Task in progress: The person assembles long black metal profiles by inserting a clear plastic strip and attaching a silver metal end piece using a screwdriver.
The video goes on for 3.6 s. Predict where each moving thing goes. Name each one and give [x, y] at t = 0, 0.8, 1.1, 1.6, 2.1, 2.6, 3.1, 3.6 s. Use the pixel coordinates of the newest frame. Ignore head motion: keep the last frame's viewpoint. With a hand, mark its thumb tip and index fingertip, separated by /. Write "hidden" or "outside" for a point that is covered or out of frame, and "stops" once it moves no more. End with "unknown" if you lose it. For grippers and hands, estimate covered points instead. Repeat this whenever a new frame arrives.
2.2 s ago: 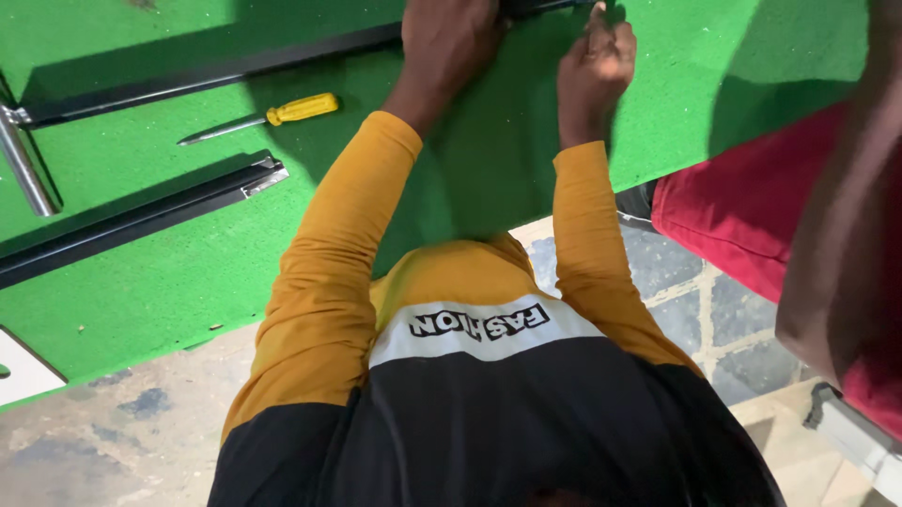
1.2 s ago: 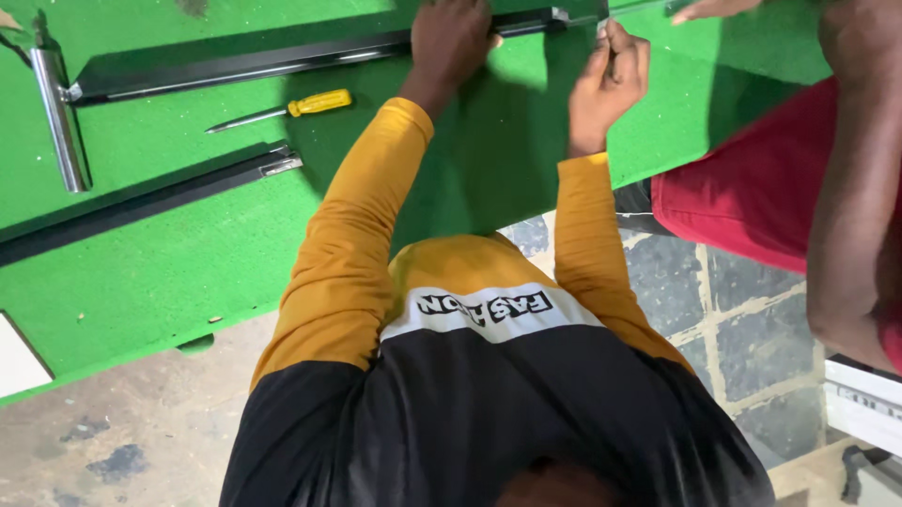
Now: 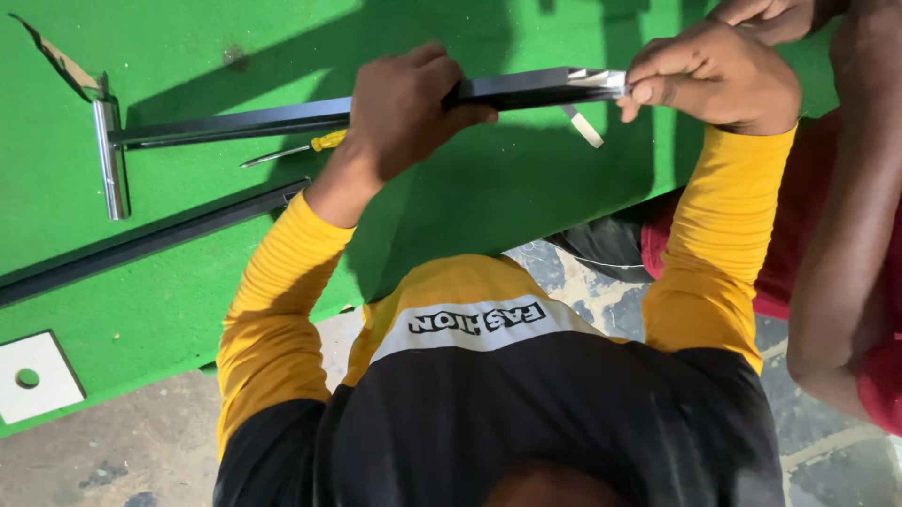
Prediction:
long black metal profile: [369, 110] [369, 112] [371, 116] [373, 106] [382, 99] [389, 94] [315, 73] [173, 176]
yellow-handled screwdriver: [313, 145] [313, 145] [313, 145] [313, 145] [313, 145] [319, 142] [379, 161] [411, 170]
clear plastic strip: [662, 77] [784, 71] [750, 71] [762, 70] hidden hidden hidden hidden
left hand: [488, 117]/[449, 94] [477, 131]/[432, 99] [476, 131]/[433, 103] [483, 116]/[442, 89] unknown
right hand: [635, 92]/[625, 95] [623, 97]/[650, 93] [630, 119]/[634, 97] [629, 82]/[643, 80] [549, 129]/[568, 121] [363, 155]/[353, 128] [402, 157]/[402, 144] [442, 165]/[447, 152]

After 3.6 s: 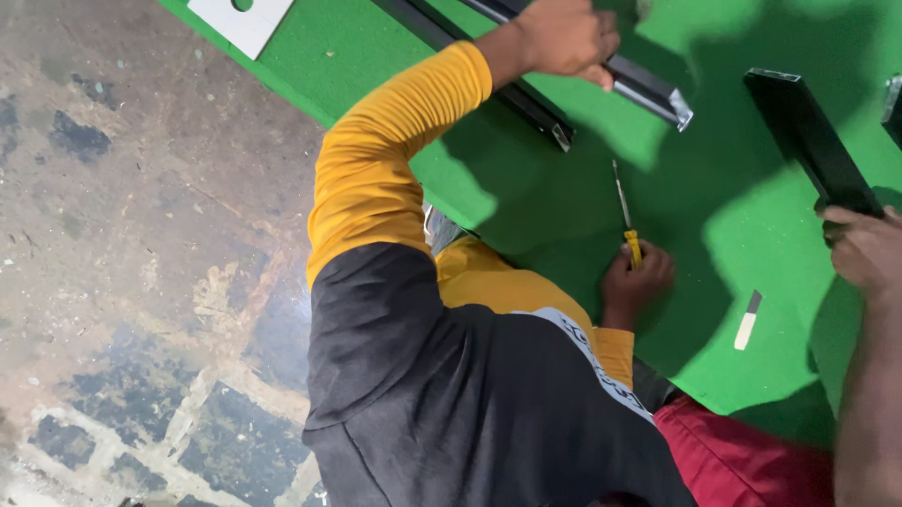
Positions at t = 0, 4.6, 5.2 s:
long black metal profile: [521, 17] hidden outside
yellow-handled screwdriver: [630, 237] [653, 257] outside
right hand: [625, 247]/[639, 246] [663, 263]/[674, 261] outside

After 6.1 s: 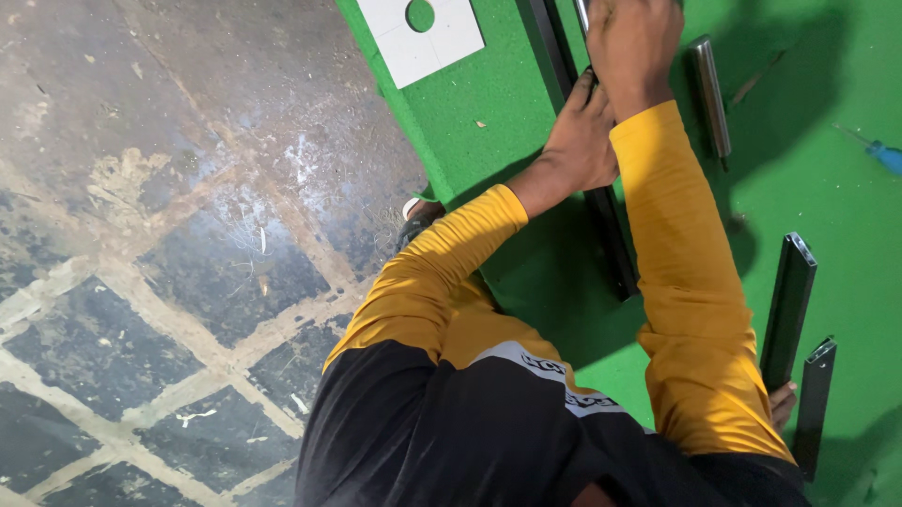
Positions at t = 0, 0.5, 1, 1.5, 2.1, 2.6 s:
long black metal profile: [593, 56] [597, 56] [733, 222] outside stops
yellow-handled screwdriver: [627, 8] [644, 5] [661, 331] [618, 371] [613, 364] [617, 359]
left hand: [623, 151]/[637, 99] [627, 156]/[639, 102] [578, 172]/[581, 113] [627, 191]/[646, 140] [626, 227]/[665, 193] [620, 220]/[659, 189]
right hand: outside/[613, 1] outside [652, 335]/[661, 331] [599, 366]/[608, 369] [595, 358]/[603, 363] [598, 357]/[607, 361]

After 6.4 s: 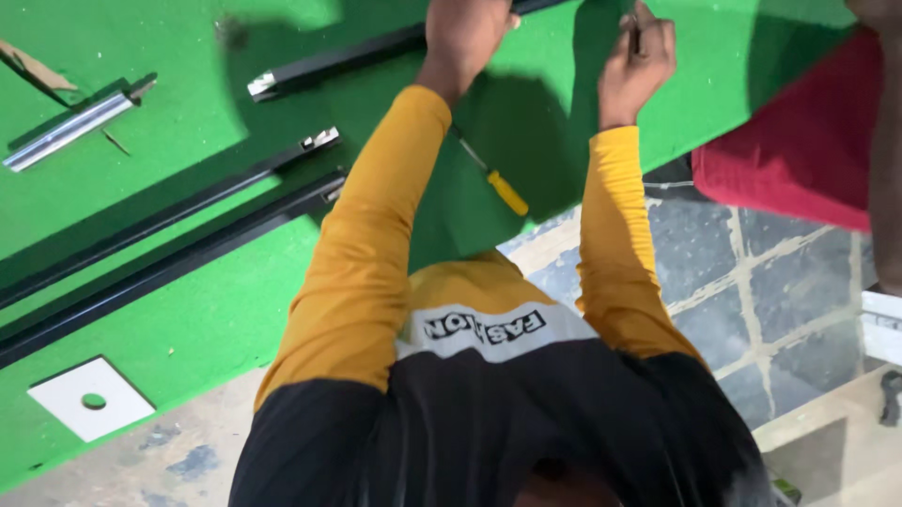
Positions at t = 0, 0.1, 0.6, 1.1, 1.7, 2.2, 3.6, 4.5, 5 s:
short black metal profile: [409, 39] [418, 37] [430, 51] [436, 112] [376, 152] [319, 211] [339, 278] stops
small blade with white handle: [636, 31] [628, 46] [674, 207] [674, 207] [674, 207] hidden [488, 221] [481, 221] [480, 224]
clear plastic strip: hidden hidden outside [835, 34] [869, 70] [835, 17] hidden hidden hidden
left hand: [512, 25]/[497, 11] [509, 19]/outside [489, 56]/[446, 43] [467, 131]/[427, 103] [443, 176]/[381, 138] [409, 204]/[356, 188] [408, 254]/[387, 249] stops
right hand: [628, 32]/[632, 14] [624, 41]/[629, 25] [644, 10]/outside [649, 116]/[637, 114] [667, 126]/[677, 128] [625, 68]/[658, 65] [520, 208]/[517, 204] [518, 209]/[511, 207] [519, 217]/[502, 211]

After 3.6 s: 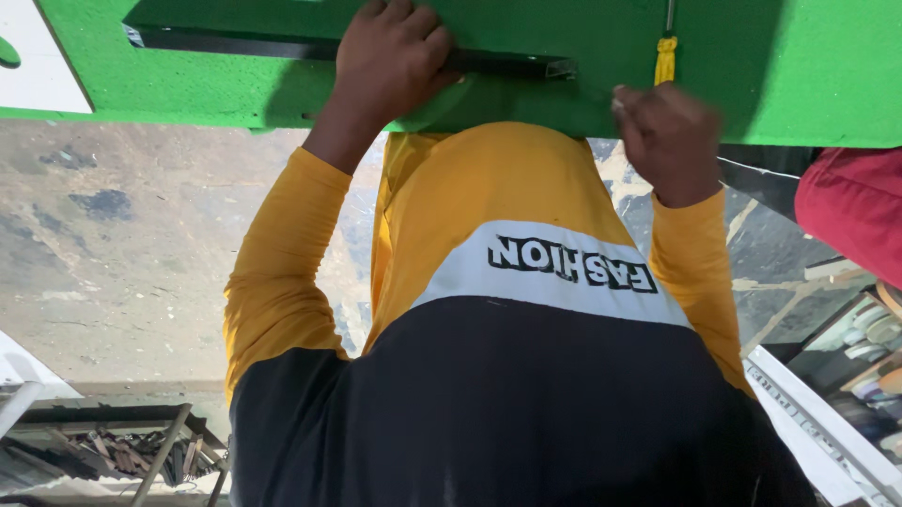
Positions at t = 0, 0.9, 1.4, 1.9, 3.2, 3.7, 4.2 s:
short black metal profile: [350, 51] [352, 37] [347, 41] [393, 53] [399, 53] [346, 48] outside
small blade with white handle: [609, 99] [591, 92] [584, 95] [567, 89] [578, 91] [797, 78] [787, 111]
left hand: [451, 77]/[431, 52] [457, 77]/[438, 53] [456, 77]/[435, 58] [459, 69]/[440, 66] [469, 66]/[454, 42] [433, 42]/[416, 32] outside
right hand: [620, 105]/[622, 98] [612, 105]/[607, 97] [604, 115]/[593, 96] [589, 123]/[586, 97] [623, 83]/[619, 81] [792, 61]/[777, 68] [767, 83]/[768, 82]

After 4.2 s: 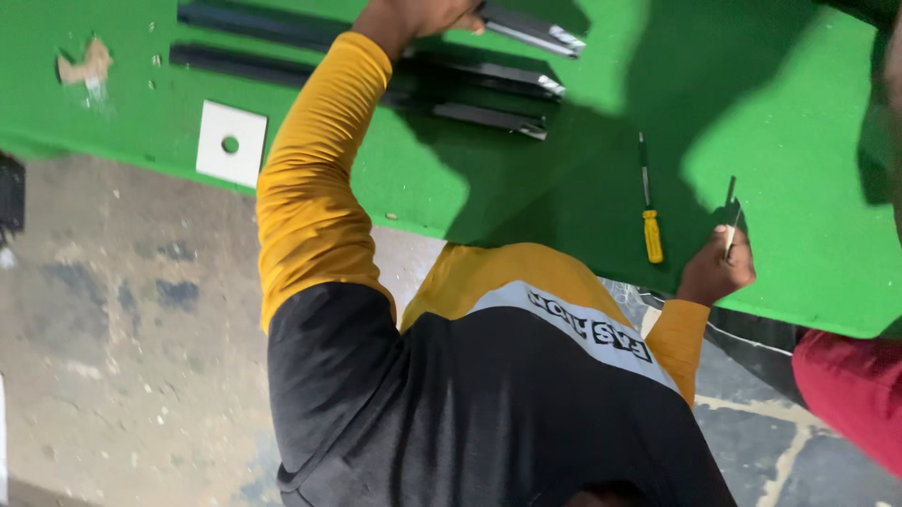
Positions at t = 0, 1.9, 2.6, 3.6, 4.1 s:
short black metal profile: [437, 7] [418, 8] [397, 25] outside outside
small blade with white handle: [733, 232] [719, 237] [735, 215] [726, 223] [713, 227]
left hand: [484, 33]/[472, 12] [480, 42]/[465, 19] [476, 8]/[461, 6] [555, 191]/[543, 188] [547, 192]/[530, 191]
right hand: [724, 227]/[725, 227] [717, 231]/[713, 231] [727, 210]/[725, 208] [719, 225]/[719, 226] [709, 229]/[709, 228]

